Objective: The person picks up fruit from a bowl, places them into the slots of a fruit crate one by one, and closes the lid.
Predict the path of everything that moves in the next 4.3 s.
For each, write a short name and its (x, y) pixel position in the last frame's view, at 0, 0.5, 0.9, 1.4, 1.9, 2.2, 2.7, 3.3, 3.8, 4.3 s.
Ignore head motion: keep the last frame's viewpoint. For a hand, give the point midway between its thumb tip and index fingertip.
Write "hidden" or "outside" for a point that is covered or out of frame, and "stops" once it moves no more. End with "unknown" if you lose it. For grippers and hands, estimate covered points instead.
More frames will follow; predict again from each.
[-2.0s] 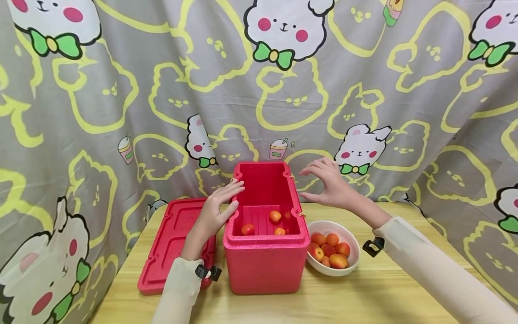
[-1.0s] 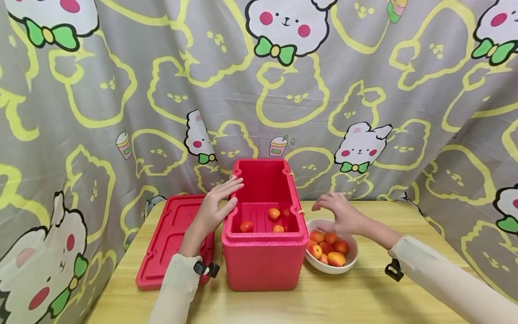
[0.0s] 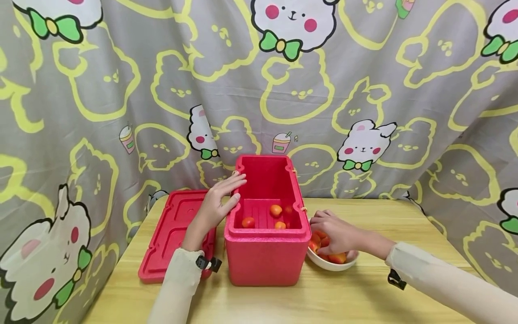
red-orange small fruit: (316, 248) (316, 245) (314, 237) (314, 232) (315, 221) (315, 206) (315, 179) (299, 167) (280, 173) (271, 182)
right hand: (312, 246) (308, 245) (311, 240) (313, 236) (314, 224) (315, 210) (316, 181) (300, 169) (280, 176) (271, 187)

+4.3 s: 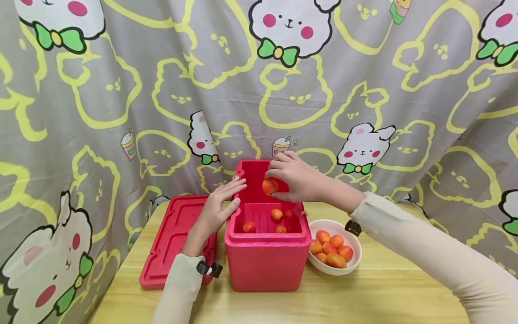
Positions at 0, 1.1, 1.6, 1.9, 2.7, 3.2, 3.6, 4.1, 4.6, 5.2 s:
red-orange small fruit: (270, 186) (262, 201) (262, 204) (258, 208) (249, 218) stops
right hand: (270, 190) (262, 205) (261, 207) (261, 206) (267, 196) (282, 181) (295, 185) (308, 199) (314, 221) (318, 243)

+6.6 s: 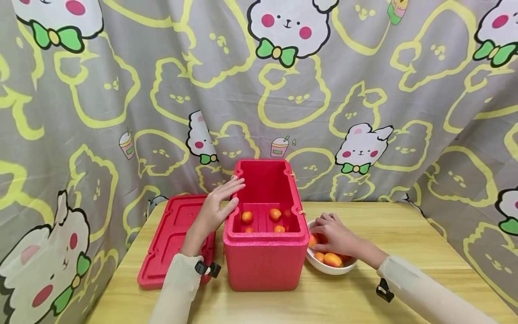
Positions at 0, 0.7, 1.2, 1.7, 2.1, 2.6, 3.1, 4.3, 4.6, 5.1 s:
yellow-orange small fruit: (312, 240) (314, 233) (318, 214) (320, 189) (318, 177) (312, 168) (300, 173) (273, 188) (268, 190) (262, 193)
right hand: (312, 245) (315, 237) (320, 217) (323, 192) (322, 181) (316, 172) (304, 176) (275, 191) (271, 193) (265, 197)

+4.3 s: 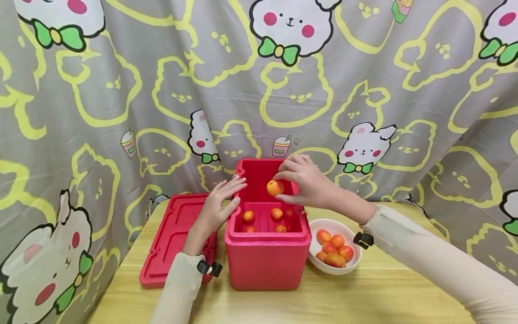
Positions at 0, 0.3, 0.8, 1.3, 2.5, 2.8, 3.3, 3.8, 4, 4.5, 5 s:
yellow-orange small fruit: (275, 188) (270, 190) (264, 193) (263, 199) hidden hidden hidden hidden hidden hidden hidden
right hand: (277, 191) (273, 193) (267, 196) (264, 203) (265, 204) (268, 202) (283, 194) (308, 197) (315, 206) (321, 229) (324, 236)

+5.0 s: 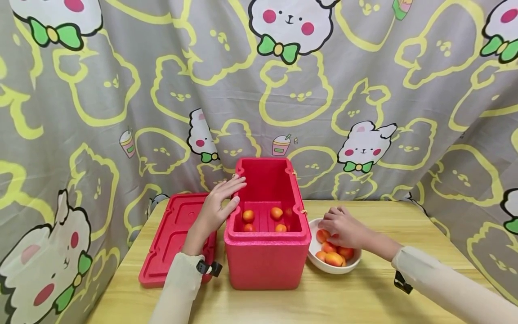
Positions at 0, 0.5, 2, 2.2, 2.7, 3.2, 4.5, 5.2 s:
orange small fruit: (322, 236) (321, 236) (325, 231) (325, 230) (322, 221) (322, 203) (295, 167) (279, 178)
right hand: (324, 235) (322, 237) (324, 233) (323, 233) (322, 225) (324, 205) (297, 169) (280, 181)

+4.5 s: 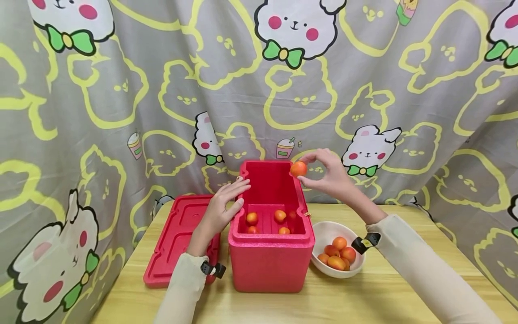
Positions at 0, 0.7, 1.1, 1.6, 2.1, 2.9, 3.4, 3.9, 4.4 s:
orange small fruit: (299, 169) (283, 180) (274, 189) (271, 193) (280, 205) stops
right hand: (301, 172) (284, 183) (275, 193) (272, 197) (271, 194) (271, 193) (275, 188) (295, 182) (315, 191)

